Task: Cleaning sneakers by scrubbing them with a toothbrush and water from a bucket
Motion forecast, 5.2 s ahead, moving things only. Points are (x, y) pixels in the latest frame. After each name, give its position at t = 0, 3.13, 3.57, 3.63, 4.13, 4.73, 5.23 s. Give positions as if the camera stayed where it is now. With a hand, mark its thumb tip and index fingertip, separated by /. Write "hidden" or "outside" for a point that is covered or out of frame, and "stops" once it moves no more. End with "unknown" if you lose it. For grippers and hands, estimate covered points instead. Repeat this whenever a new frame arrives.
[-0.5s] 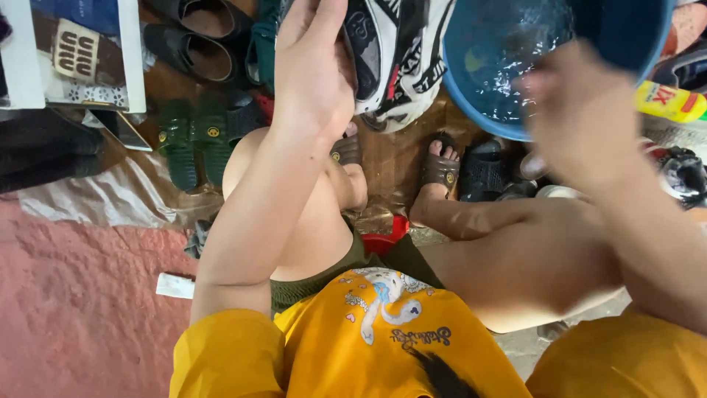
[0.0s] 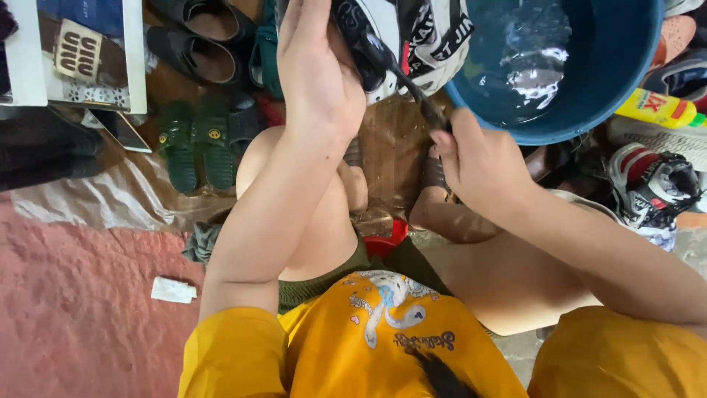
white, black and red high-top sneaker: (403, 39) (362, 63) (368, 59) (369, 59) (376, 54) (396, 54) (410, 45)
black toothbrush: (414, 91) (383, 82) (389, 85) (392, 89) (426, 80) (468, 60) (470, 51)
left hand: outside (291, 14)/(274, 46) unknown
right hand: (438, 135)/(459, 142) (412, 119)/(419, 129) (408, 133)/(423, 136) (414, 131)/(429, 135) (433, 108)/(447, 118) (468, 100)/(484, 112) (473, 97)/(487, 91)

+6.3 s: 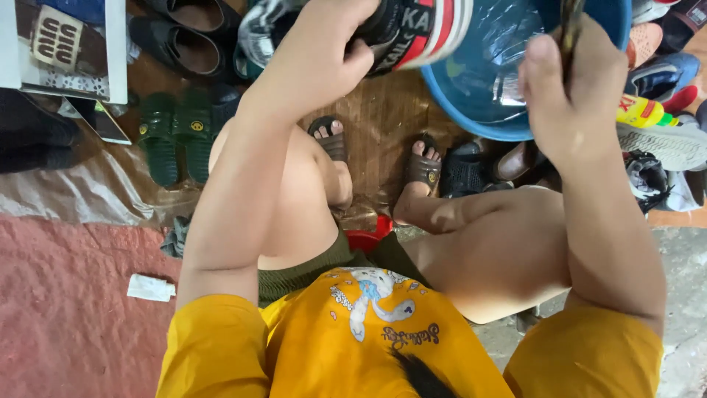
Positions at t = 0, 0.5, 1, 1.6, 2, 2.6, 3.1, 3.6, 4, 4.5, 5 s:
white, black and red high-top sneaker: (381, 28) (411, 85) (393, 104) (392, 125) (392, 133) (393, 129) (388, 160) (382, 182) (390, 175) (392, 169) (404, 105)
black toothbrush: (570, 24) (478, 19) (452, 110) (455, 109) (428, 138) (463, 104) (481, 100) (459, 141) (455, 144) (462, 132) (490, 96)
left hand: (354, 39)/(356, 36) (426, 99)/(411, 74) (384, 136)/(378, 118) (377, 160)/(371, 145) (378, 176)/(389, 153) (379, 162)/(385, 138) (349, 177)/(364, 148) (340, 197)/(342, 183) (355, 192)/(360, 174) (355, 184)/(399, 163) (401, 114)/(375, 112)
right hand: (538, 45)/(525, 81) (484, 57)/(459, 39) (481, 109)/(503, 102) (488, 96)/(516, 84) (460, 131)/(479, 110) (497, 102)/(504, 95) (508, 98)/(505, 88) (496, 129)/(496, 106) (483, 148)/(485, 115) (493, 129)/(490, 102) (533, 56)/(509, 46)

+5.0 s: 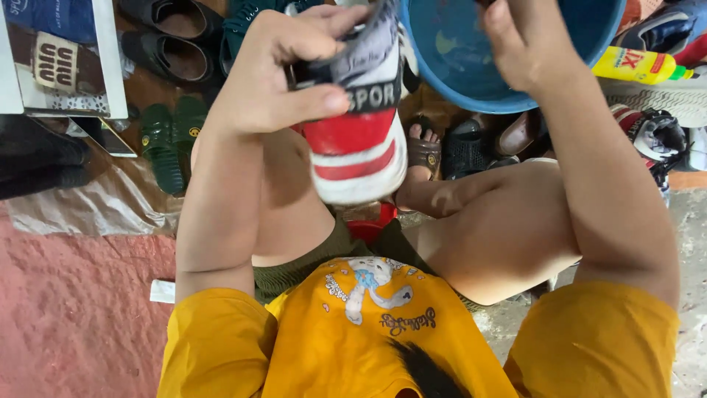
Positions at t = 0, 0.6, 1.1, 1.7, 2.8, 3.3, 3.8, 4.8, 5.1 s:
white, black and red high-top sneaker: (356, 88) (351, 55) (362, 66) (380, 73) (359, 29) (354, 24) (353, 12) (341, 12) (338, 5)
black toothbrush: (460, 69) (493, 14) (475, 21) (439, 26) (394, 42) (392, 50) (405, 18) (389, 32) (390, 21)
left hand: (348, 97)/(332, 99) (353, 42)/(342, 32) (318, 47)/(293, 73) (378, 49)/(333, 83) (334, 30)/(296, 74) (314, 21)/(282, 74) (327, 21)/(302, 68) (297, 4)/(275, 62) outside/(286, 60)
right hand: (497, 21)/(479, 14) (507, 19)/(495, 44) (441, 34)/(447, 25) (401, 61)/(444, 47) (422, 79)/(454, 106) (403, 81)/(422, 113) (412, 51)/(436, 75) (405, 70)/(432, 92) (413, 68)/(444, 88)

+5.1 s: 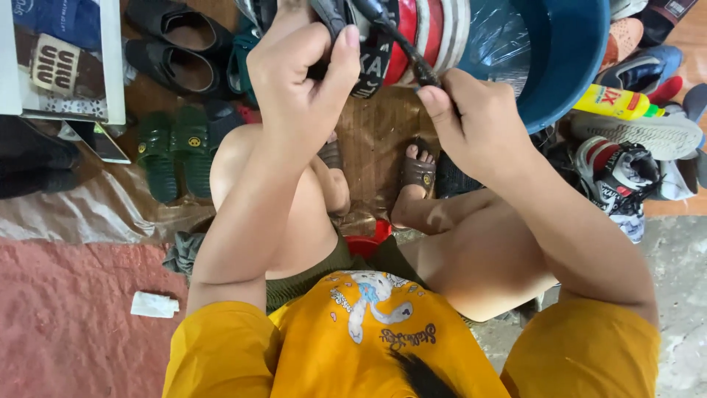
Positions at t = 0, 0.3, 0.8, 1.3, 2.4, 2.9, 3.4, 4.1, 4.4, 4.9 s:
white, black and red high-top sneaker: (373, 35) (356, 21) outside outside outside outside outside outside outside outside
black toothbrush: (409, 51) (499, 16) outside outside outside outside (416, 24) (440, 11) (426, 27) (426, 26)
left hand: (346, 28)/(318, 80) (330, 3)/(314, 66) outside outside outside outside outside outside outside outside
right hand: (428, 95)/(454, 115) (489, 57)/(493, 87) (498, 7)/(488, 23) outside outside/(468, 22) outside/(464, 31) (448, 38)/(489, 54) (469, 30)/(513, 53) (455, 41)/(497, 60) (455, 41)/(499, 61)

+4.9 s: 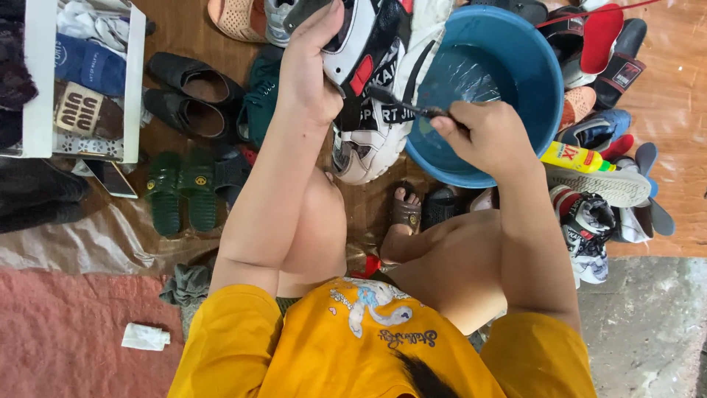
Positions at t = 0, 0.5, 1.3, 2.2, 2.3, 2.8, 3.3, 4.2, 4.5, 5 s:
black toothbrush: (414, 107) (417, 107) (427, 92) (422, 98) (415, 106) (413, 105) (421, 93) (428, 86) (428, 82) (422, 89)
left hand: (340, 9)/outside (342, 11)/outside (340, 14)/outside (336, 16)/(346, 5) stops
right hand: (436, 120)/(471, 136) (436, 120)/(469, 136) (445, 113)/(467, 130) (439, 116)/(468, 131) (433, 122)/(466, 135) (430, 117)/(448, 135) (434, 109)/(455, 133) (444, 105)/(463, 127) (444, 102)/(458, 125) (436, 106)/(452, 130)

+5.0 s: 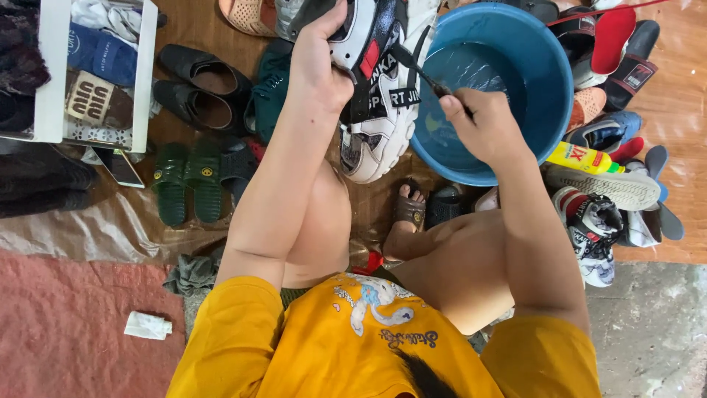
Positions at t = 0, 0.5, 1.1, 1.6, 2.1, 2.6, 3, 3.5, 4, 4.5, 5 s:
black toothbrush: (431, 82) (418, 97) (425, 82) (424, 96) (421, 94) (419, 92) (430, 78) (429, 84) (436, 79) (416, 97) (443, 67)
right hand: (444, 99)/(459, 124) (433, 110)/(448, 130) (442, 100)/(466, 122) (443, 109)/(475, 128) (440, 108)/(462, 127) (437, 109)/(463, 128) (446, 100)/(470, 120) (447, 104)/(475, 124) (452, 100)/(478, 120) (433, 112)/(463, 130) (455, 91)/(478, 115)

